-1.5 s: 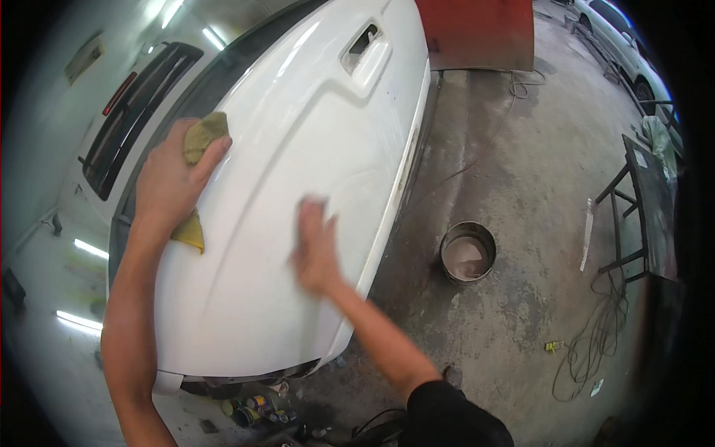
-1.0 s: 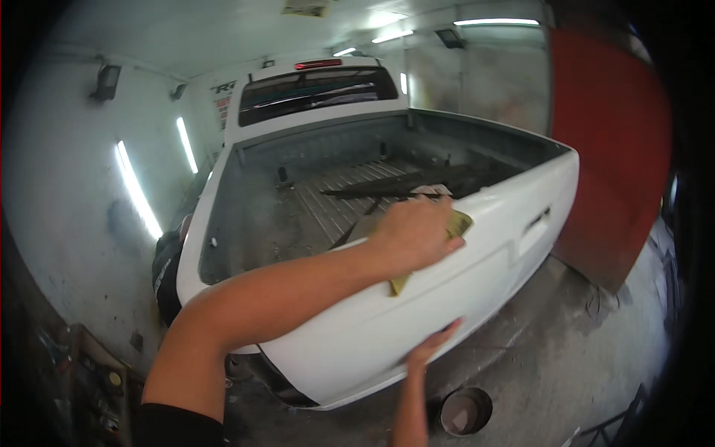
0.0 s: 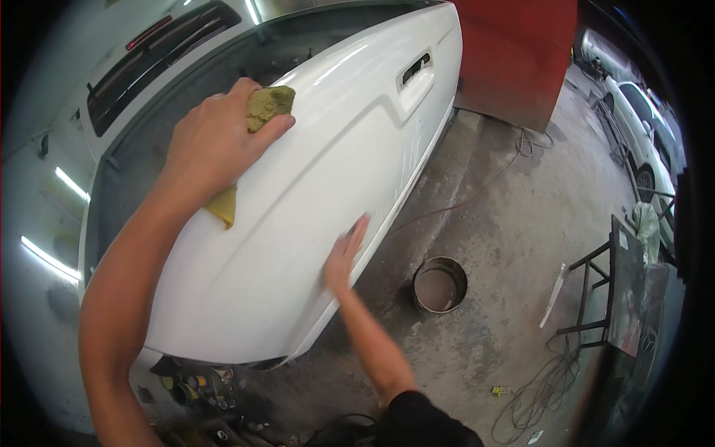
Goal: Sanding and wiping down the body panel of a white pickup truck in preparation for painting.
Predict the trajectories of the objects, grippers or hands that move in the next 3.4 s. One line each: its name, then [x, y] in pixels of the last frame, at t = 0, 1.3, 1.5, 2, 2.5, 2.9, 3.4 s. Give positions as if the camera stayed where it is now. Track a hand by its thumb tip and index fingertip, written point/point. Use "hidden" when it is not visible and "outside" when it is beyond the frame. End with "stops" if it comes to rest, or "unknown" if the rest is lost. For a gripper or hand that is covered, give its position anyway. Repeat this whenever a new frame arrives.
dark sanding block: hidden [374, 146] [395, 139] [395, 142] [395, 144] [287, 215] [343, 188]
right hand: [343, 230]/[365, 213] [372, 153]/[384, 137] [377, 146]/[395, 136] unknown

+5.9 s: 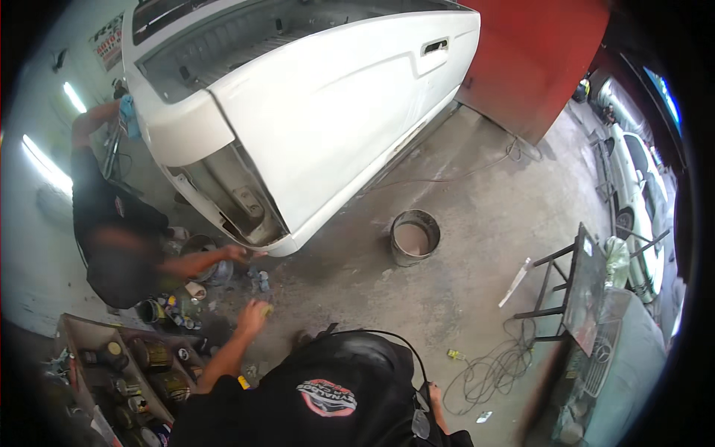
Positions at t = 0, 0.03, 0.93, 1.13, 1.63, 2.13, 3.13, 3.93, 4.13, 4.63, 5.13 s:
yellow cloth: [266, 310] [265, 319] [290, 334] [296, 335] [263, 347] hidden hidden [269, 398] [277, 407] [251, 383] [273, 347]
dark sanding block: hidden hidden [347, 317] [320, 315] [274, 324] hidden hidden [270, 369] [277, 380] [261, 358] [301, 281]
left hand: [265, 312]/[268, 306] [264, 323]/[266, 317] [302, 321]/[304, 321] [311, 316]/[317, 318] [276, 328]/[272, 332] [228, 387]/[216, 391] [230, 355]/[223, 355] [266, 373]/[266, 381] [272, 383]/[267, 386] [260, 357]/[257, 362] [305, 294]/[300, 289]
right hand: [429, 378]/[427, 380] [429, 378]/[427, 379] [353, 307]/[360, 311] [327, 301]/[330, 311] [332, 177]/[347, 164] [341, 195]/[334, 192] [262, 205]/[296, 185] [352, 223]/[354, 200] [337, 214]/[347, 189] [319, 233]/[327, 210] [293, 282]/[307, 279]

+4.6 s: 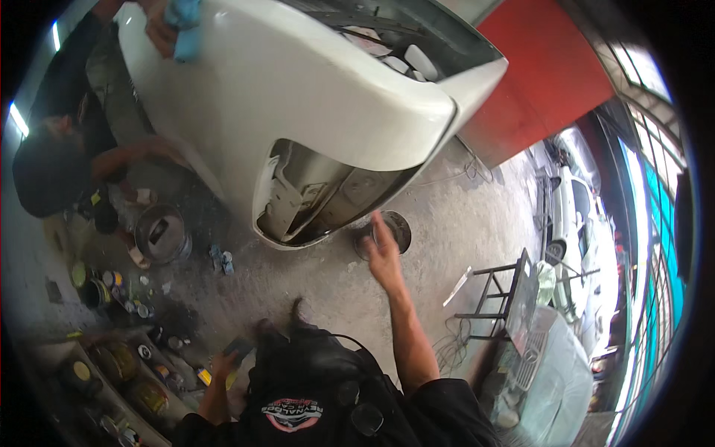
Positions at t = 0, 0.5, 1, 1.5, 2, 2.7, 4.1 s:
yellow cloth: [229, 380] [273, 347] [348, 283] [337, 223] [341, 207] [330, 221] [339, 271]
dark sanding block: [237, 351] [316, 280] [366, 290] hidden hidden [394, 360] [384, 278]
left hand: [237, 351]/[230, 355] [323, 294]/[313, 288] [364, 275]/[353, 246] [346, 201]/[333, 198] [350, 196]/[335, 198] [335, 209]/[318, 206] [344, 260]/[338, 261]
right hand: [363, 240]/[371, 217] [313, 282]/[317, 277] [376, 284]/[365, 284] [374, 373]/[376, 373] [378, 361]/[375, 363] [391, 364]/[391, 361] [387, 278]/[386, 282]

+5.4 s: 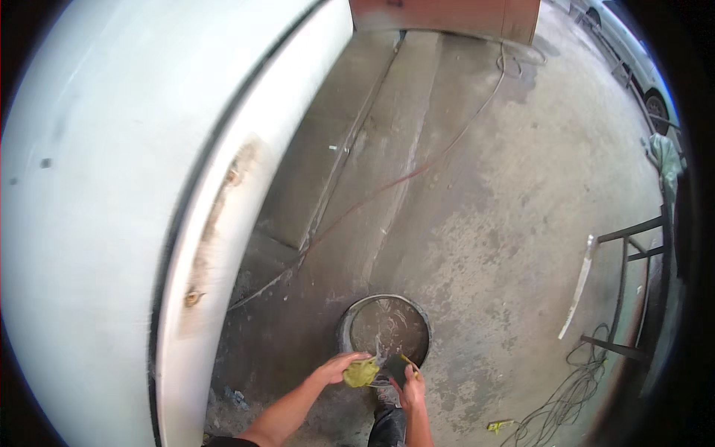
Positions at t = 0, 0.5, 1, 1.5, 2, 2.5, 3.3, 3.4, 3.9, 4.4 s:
yellow cloth: [361, 372] [91, 430] [17, 245] hidden hidden hidden hidden hidden hidden hidden
dark sanding block: [398, 370] [363, 405] [228, 441] [94, 347] [100, 255] [114, 315] [127, 302] [128, 318] [144, 371] [152, 345]
left hand: [364, 358]/[371, 358] [109, 442]/[88, 424] [38, 298]/[24, 257] unknown
right hand: [409, 365]/[405, 360] [372, 406]/[373, 390] outside/[232, 430] [101, 382]/[97, 347] [80, 297]/[101, 260] [103, 350]/[122, 320] [127, 335]/[139, 299] [119, 340]/[131, 306] [136, 396]/[151, 374] [140, 361]/[159, 336]

